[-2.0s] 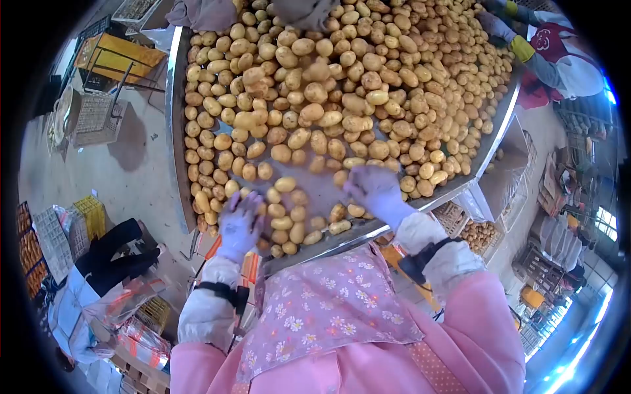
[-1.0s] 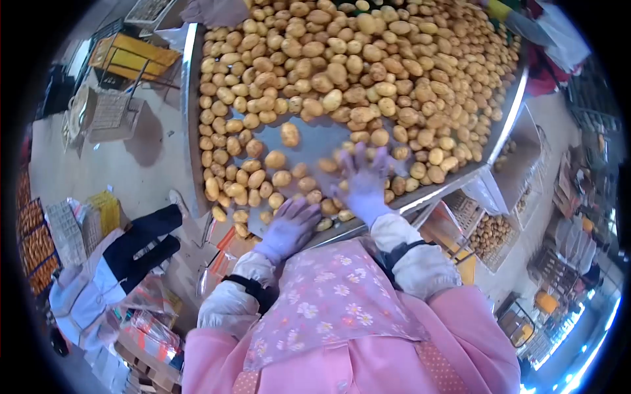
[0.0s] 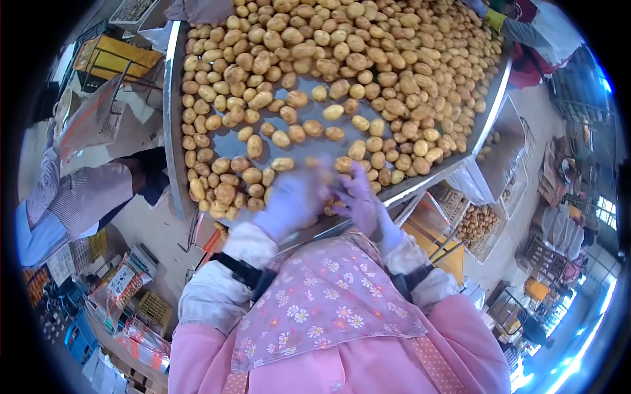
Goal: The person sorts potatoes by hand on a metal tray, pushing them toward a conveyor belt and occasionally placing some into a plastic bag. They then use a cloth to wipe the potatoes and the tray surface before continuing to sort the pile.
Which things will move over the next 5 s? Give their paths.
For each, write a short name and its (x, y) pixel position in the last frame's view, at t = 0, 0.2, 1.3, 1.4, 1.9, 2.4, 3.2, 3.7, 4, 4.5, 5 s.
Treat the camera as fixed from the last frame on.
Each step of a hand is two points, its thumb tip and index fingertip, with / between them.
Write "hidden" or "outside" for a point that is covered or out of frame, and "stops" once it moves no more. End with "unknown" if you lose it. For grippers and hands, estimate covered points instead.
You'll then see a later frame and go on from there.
left hand: (322, 195)/(325, 174) (288, 231)/(297, 213) (279, 122)/(291, 103) (286, 143)/(295, 120) (249, 238)/(250, 216) (242, 120)/(239, 100) (294, 196)/(294, 175) (266, 217)/(270, 205) (290, 215)/(287, 204) (224, 206)/(218, 192) (230, 233)/(227, 216)
right hand: (355, 184)/(347, 171) (458, 206)/(465, 195) (382, 184)/(382, 178) (428, 209)/(434, 200) (328, 172)/(313, 148) (265, 114)/(258, 89) (340, 194)/(336, 177) (386, 184)/(397, 161) (304, 209)/(299, 182) (483, 218)/(501, 217) (325, 168)/(309, 152)

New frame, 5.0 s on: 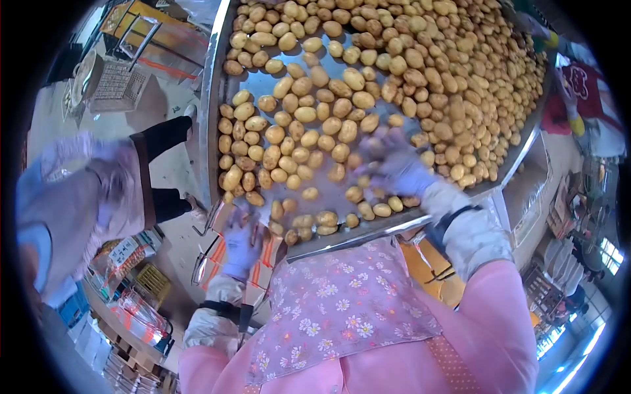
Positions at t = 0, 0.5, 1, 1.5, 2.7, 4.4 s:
left hand: (261, 226)/(260, 209) (294, 175)/(290, 149) (268, 216)/(263, 202) (362, 216)/(369, 196) (336, 124)/(338, 105) (355, 199)/(366, 180)
right hand: (370, 177)/(358, 158) (361, 178)/(347, 155) (327, 158)/(327, 144) (458, 191)/(462, 182) (366, 166)/(374, 151) (408, 167)/(414, 150)

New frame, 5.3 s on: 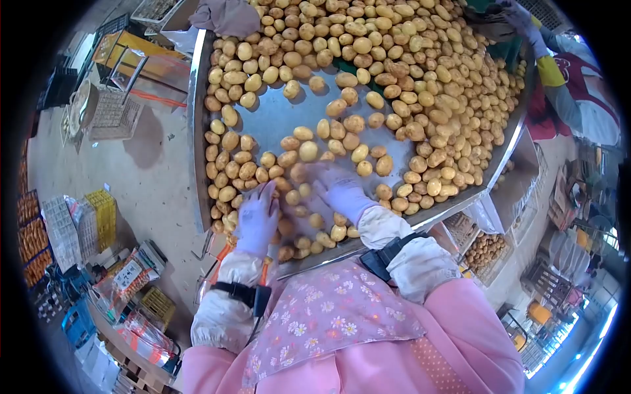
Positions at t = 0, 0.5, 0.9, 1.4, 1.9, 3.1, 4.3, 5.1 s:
small yellow potato: hidden hidden (352, 179) (375, 244) hidden hidden hidden hidden
left hand: (271, 202)/(272, 185) (285, 208)/(287, 197) (316, 230)/(320, 219) (338, 214)/(341, 202) (252, 188)/(255, 178) (347, 249)/(360, 228) (280, 206)/(275, 179) (268, 314)/(263, 307)
right hand: (319, 186)/(312, 173) (313, 197)/(307, 188) (345, 187)/(352, 169) (384, 224)/(374, 216) (410, 212)/(414, 199) (457, 241)/(462, 231) (466, 167)/(482, 153) (352, 221)/(360, 191)

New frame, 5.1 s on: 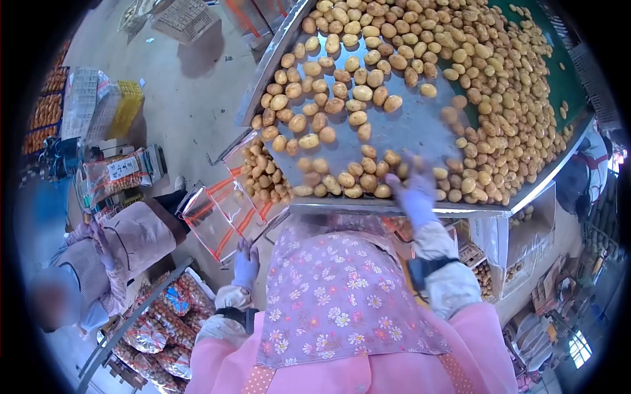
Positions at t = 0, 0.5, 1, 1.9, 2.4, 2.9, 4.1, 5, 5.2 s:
wire stand with orange-striped clear plastic bag: (221, 217) (221, 217) (221, 217) (220, 220) (228, 216) (230, 214) (269, 176) (240, 156) (240, 156)
left hand: (255, 248)/(252, 239) (260, 281)/(261, 277) (267, 277)/(269, 274) (245, 246)/(246, 247) (248, 249)/(249, 247) (256, 240)/(259, 238) (303, 206)/(307, 200) (250, 169)/(250, 164) (292, 53)/(295, 45)
right hand: (392, 178)/(409, 154) (326, 189)/(316, 172) (371, 188)/(375, 166) (347, 212)/(338, 191) (346, 215)/(332, 196) (347, 215)/(334, 195) (369, 185)/(369, 167) (421, 22)/(425, 1) outside

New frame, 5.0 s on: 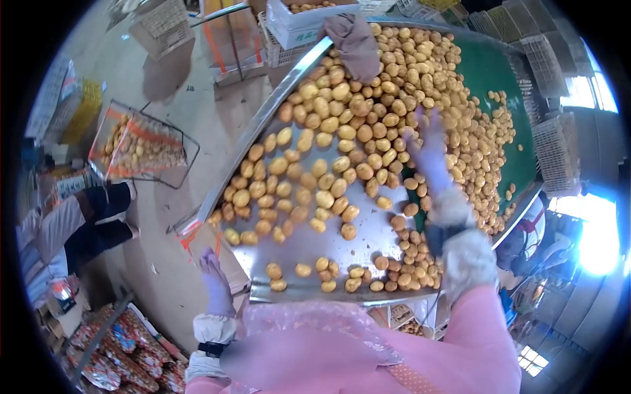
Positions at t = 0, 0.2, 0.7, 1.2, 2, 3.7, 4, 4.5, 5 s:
left hand: (209, 258)/(208, 249) (266, 162)/(270, 148) (312, 217)/(319, 190) (252, 262)/(258, 245) (306, 276)/(321, 263) (298, 247)/(308, 227) (328, 157)/(337, 143) (298, 243)/(305, 220) (264, 230)/(268, 213)
right hand: (402, 138)/(415, 115) (396, 74)/(408, 65) (394, 234)/(406, 216) (390, 232)/(406, 215) (379, 210)/(392, 195) (352, 260)/(346, 249) (402, 131)/(410, 119) (376, 255)/(386, 241) (306, 249)/(307, 239)

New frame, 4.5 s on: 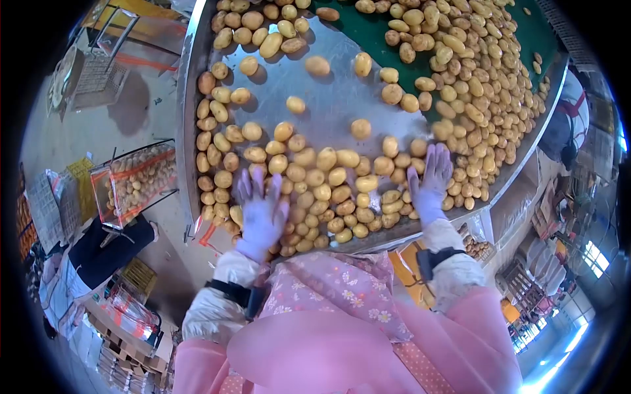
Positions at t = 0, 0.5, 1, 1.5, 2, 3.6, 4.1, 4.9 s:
left hand: (285, 202)/(281, 175) (241, 207)/(236, 187) (339, 213)/(345, 186) (245, 214)/(242, 193) (283, 135)/(294, 114) (269, 219)/(272, 202) (314, 245)/(325, 225) (271, 219)/(265, 192)
right hand: (392, 179)/(399, 158) (300, 204)/(298, 191) (430, 212)/(453, 195) (432, 85)/(444, 70) (499, 51)/(504, 45) (500, 259)/(503, 251) (325, 215)/(324, 190) (392, 197)/(398, 177)

